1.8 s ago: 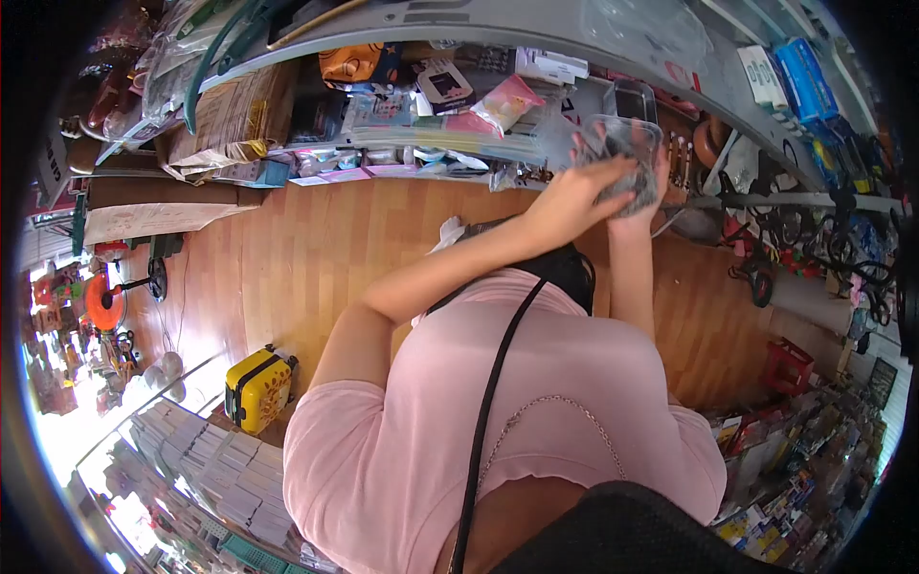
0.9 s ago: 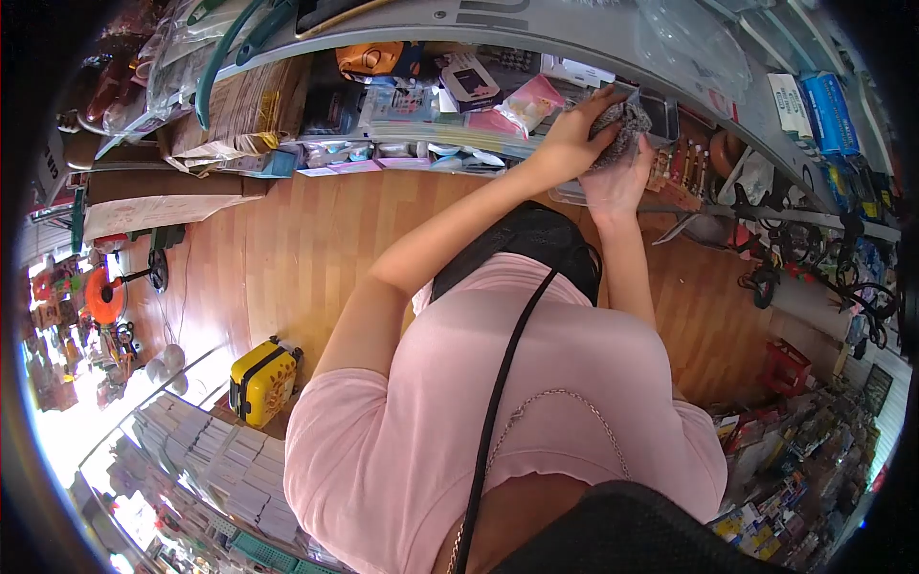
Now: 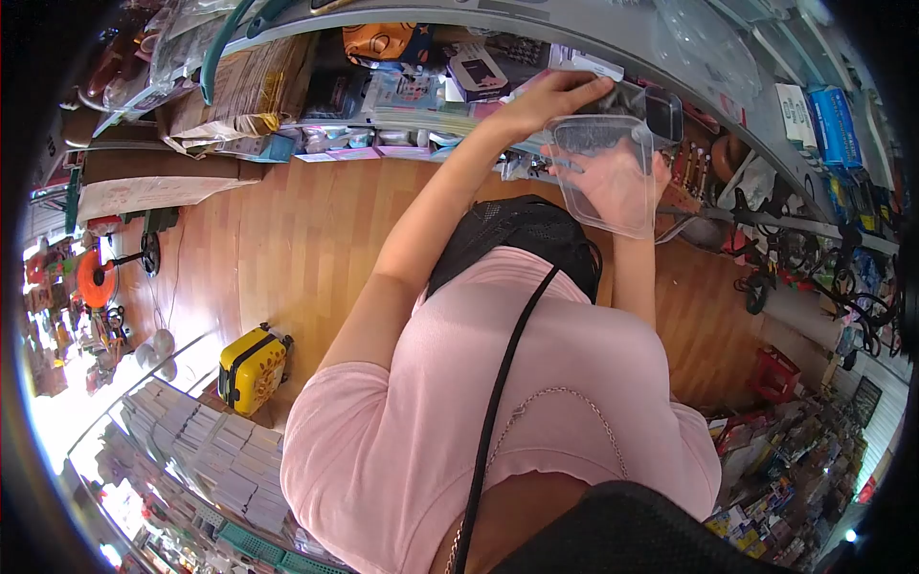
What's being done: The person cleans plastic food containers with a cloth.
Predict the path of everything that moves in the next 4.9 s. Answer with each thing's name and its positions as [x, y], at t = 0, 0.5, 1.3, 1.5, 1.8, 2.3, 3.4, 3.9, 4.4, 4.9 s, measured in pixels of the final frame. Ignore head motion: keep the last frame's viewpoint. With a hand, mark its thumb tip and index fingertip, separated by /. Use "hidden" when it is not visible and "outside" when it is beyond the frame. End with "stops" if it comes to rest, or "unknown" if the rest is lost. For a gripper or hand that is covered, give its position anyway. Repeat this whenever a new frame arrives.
grey cloth: [603, 100] [593, 109] [613, 134] [615, 114] [610, 111] [596, 121] [623, 126] [618, 126] [666, 130] [663, 139]
clear plastic lid: [605, 175] [610, 179] [610, 160] [594, 148] [584, 153] [560, 127] [575, 113] [592, 120] [622, 146] [614, 166]
left hand: [611, 85]/[605, 89] [575, 79]/[581, 84] [598, 115]/[579, 88] [617, 134]/[587, 87] [573, 110]/[612, 123] [546, 85]/[579, 78] [553, 60]/[606, 74] [593, 70]/[630, 96] [630, 114]/[643, 126] [627, 150]/[638, 151]
right hand: [670, 154]/[605, 103] [666, 157]/[607, 121] [639, 142]/[614, 115] [613, 125]/[624, 109] [604, 95]/[610, 86] [580, 121]/[583, 97] [596, 128]/[607, 115] [596, 132]/[602, 115] [658, 120]/[661, 108] [655, 121]/[659, 115]

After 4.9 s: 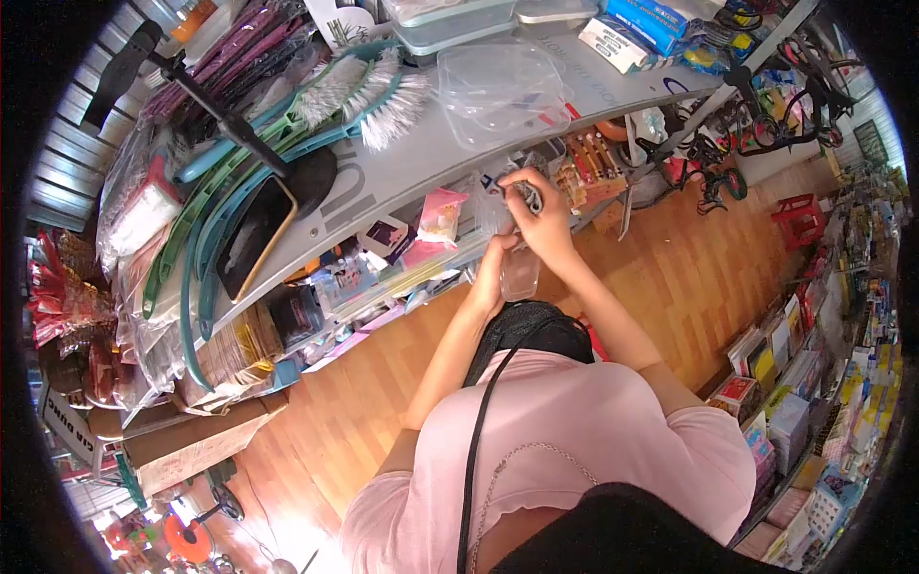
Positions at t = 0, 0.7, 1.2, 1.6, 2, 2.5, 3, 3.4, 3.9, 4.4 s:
grey cloth: [526, 198] [534, 222] [570, 233] [592, 217] [597, 211] [614, 200] [622, 199] [633, 201] [635, 212] [644, 241]
clear plastic lid: [513, 248] [515, 258] [503, 79] [512, 91] [518, 76] [523, 61] [531, 42] [592, 66] hidden hidden
stack of clear plastic lids: [503, 92] [503, 92] [504, 84] [506, 93] [511, 79] [520, 64] [528, 43] [592, 68] hidden hidden
left hand: [509, 232]/[523, 215] [529, 251]/[511, 204] [556, 101]/[529, 37] [505, 142]/[502, 69] [505, 115]/[518, 57] [492, 97]/[528, 46] [490, 73]/[535, 33] [549, 77]/[594, 54] [591, 106]/[596, 35] [517, 240]/[516, 231]
right hand: [509, 192]/[507, 183] [524, 220]/[523, 209] [562, 228]/[557, 219] [585, 209]/[580, 202] [590, 202]/[584, 194] [612, 189]/[605, 180] [620, 187]/[613, 179] [632, 190]/[627, 182] [633, 199]/[628, 192] [643, 233]/[637, 226]

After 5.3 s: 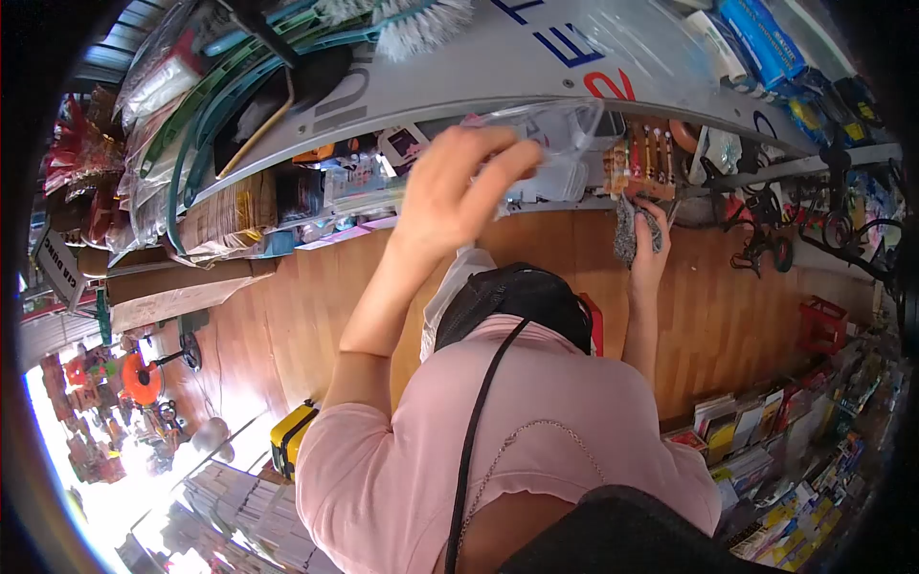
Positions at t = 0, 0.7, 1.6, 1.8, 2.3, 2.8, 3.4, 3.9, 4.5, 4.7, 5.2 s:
grey cloth: [635, 230] [665, 159] [439, 65] [478, 73] [505, 67] [540, 63] [452, 85] [442, 66] [523, 37] [499, 46] [482, 57]
clear plastic lid: [537, 135] [461, 85] [455, 84] [456, 86] [457, 87] [467, 87] [475, 88] [477, 82] stops
left hand: [511, 181]/[529, 149] [455, 129]/[439, 81] [417, 114]/[418, 105] [420, 115]/[421, 106] [419, 117]/[418, 111] [419, 114]/[421, 107] [417, 112]/[421, 102] [418, 117]/[420, 109] [415, 113]/[421, 104] [418, 111]/[421, 106] [425, 110]/[425, 107]
right hand: [641, 215]/[635, 205] [693, 137]/[696, 115] [427, 61]/[439, 53] [462, 87]/[471, 73] [492, 76]/[495, 62] [511, 82]/[517, 63] [448, 95]/[453, 70] [442, 73]/[439, 57] [509, 43]/[513, 32] [483, 54]/[485, 40] [466, 74]/[464, 55]

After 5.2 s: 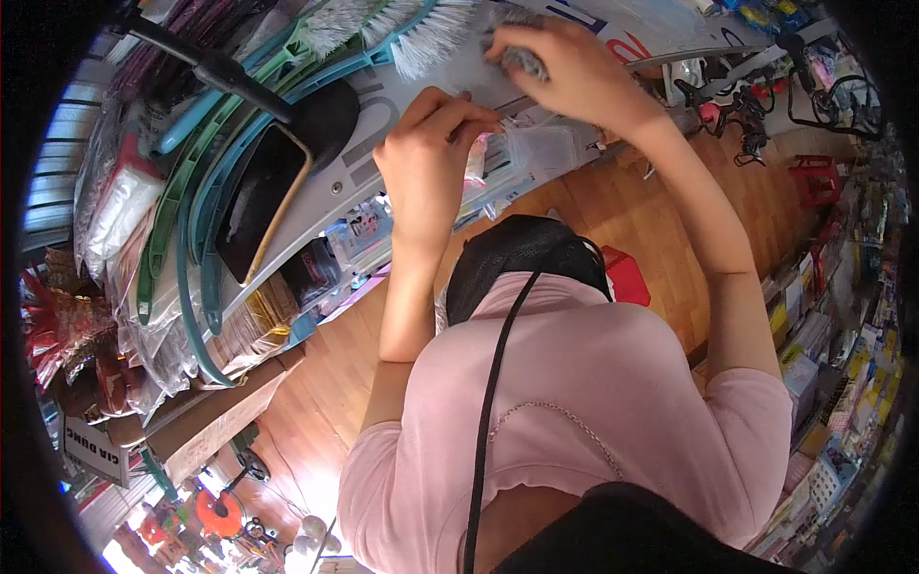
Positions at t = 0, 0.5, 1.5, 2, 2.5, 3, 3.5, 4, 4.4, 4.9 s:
grey cloth: [517, 49] [596, 70] [730, 86] [572, 24] [552, 38] [503, 50] [564, 58] [556, 16] [545, 11] [629, 84]
clear plastic lid: [531, 77] [528, 73] [539, 60] [535, 48] [523, 57] [525, 60] [528, 56] [528, 51] [525, 50] [516, 58]
left hand: [489, 118]/[489, 114] [492, 127]/[496, 117] [496, 91]/[467, 85] [535, 90]/[494, 60] [546, 114]/[463, 62] [543, 110]/[464, 56] stops
right hand: [506, 70]/[495, 51] [568, 97]/[550, 70] [709, 75]/[709, 54] [556, 37]/[556, 18] [551, 63]/[542, 46] [493, 78]/[482, 58] [552, 85]/[546, 64] [533, 27]/[536, 7] [525, 21]/[527, 4] [630, 108]/[626, 87]

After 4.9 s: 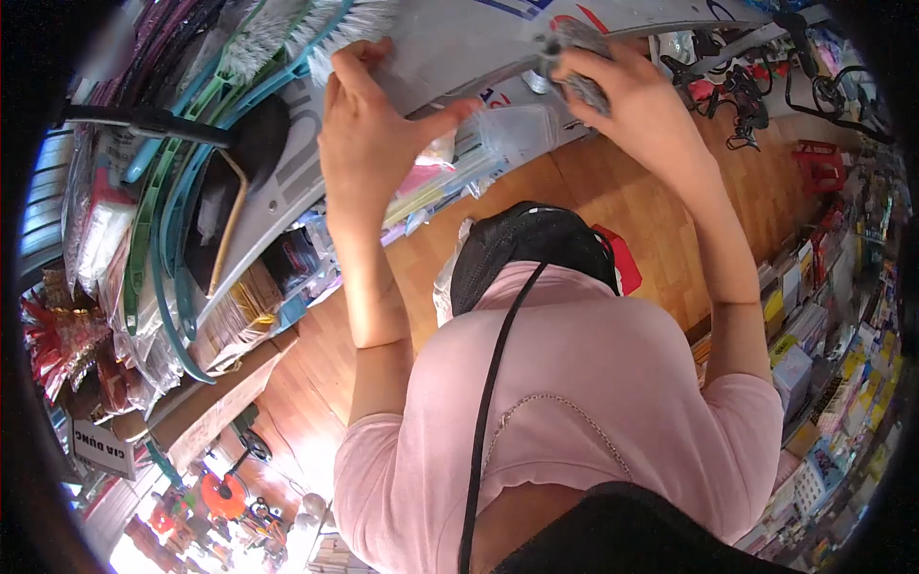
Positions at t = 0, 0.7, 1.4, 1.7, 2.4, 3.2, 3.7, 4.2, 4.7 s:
grey cloth: [574, 66] [692, 163] [697, 154] [694, 149] [660, 121] [615, 21] [446, 60] [455, 48] [471, 41]
clear plastic lid: [517, 132] [531, 129] [532, 125] [596, 144] [496, 64] [461, 56] [439, 45] [432, 44] [432, 41]
left hand: [467, 108]/[378, 58] [527, 162]/[526, 146] [521, 146]/[517, 143] [587, 176]/[583, 165] [489, 70]/[469, 49] [449, 92]/[435, 68] [450, 104]/[405, 87] [427, 95]/[406, 90] [427, 96]/[409, 94]
right hand: [577, 93]/[570, 70] [688, 168]/[697, 124] [692, 158]/[699, 122] [689, 149]/[694, 115] [655, 120]/[658, 89] [603, 22]/outside [440, 70]/[427, 40] [445, 64]/[425, 36] [464, 53]/[440, 39]

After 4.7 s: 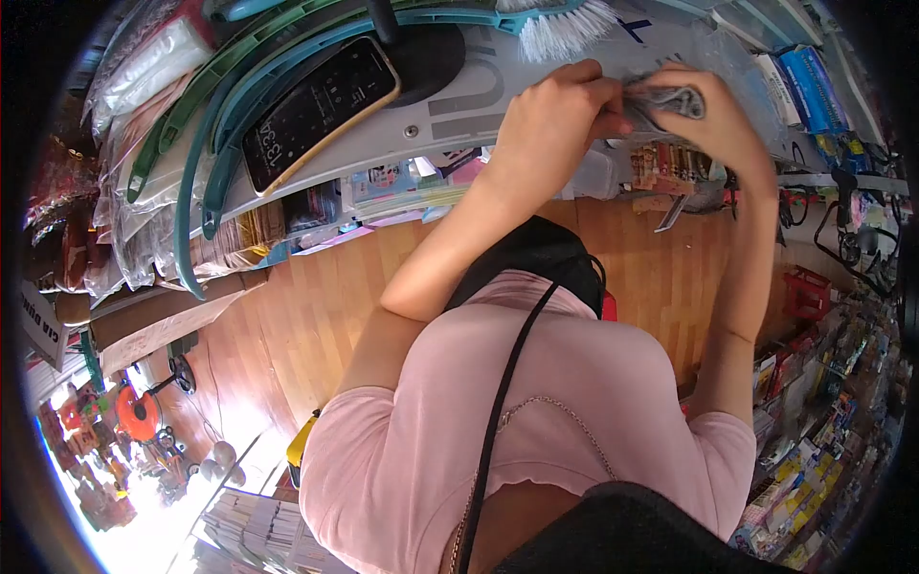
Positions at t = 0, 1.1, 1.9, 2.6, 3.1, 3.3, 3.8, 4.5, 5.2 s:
grey cloth: [663, 103] [668, 62] [664, 52] [659, 111] [682, 125] [723, 120] [707, 131] [793, 179] [684, 86]
clear plastic lid: [661, 93] [664, 102] [668, 100] [673, 100] [675, 107] [673, 107] [671, 108] [688, 117] [667, 103]
left hand: [624, 127]/[610, 115] [625, 134]/[606, 115] [628, 136]/[607, 116] [630, 136]/[607, 119] [631, 134]/[608, 117] [630, 135]/[605, 117] [630, 136]/[608, 119] [630, 127]/[628, 102] [645, 102]/[631, 80]
right hand: [654, 109]/[638, 84] [655, 68]/[657, 46] [660, 55]/[660, 36] [651, 121]/[642, 94] [667, 133]/[667, 108] [709, 122]/[707, 100] [686, 133]/[683, 109] [787, 166]/[799, 149] [675, 89]/[686, 68]

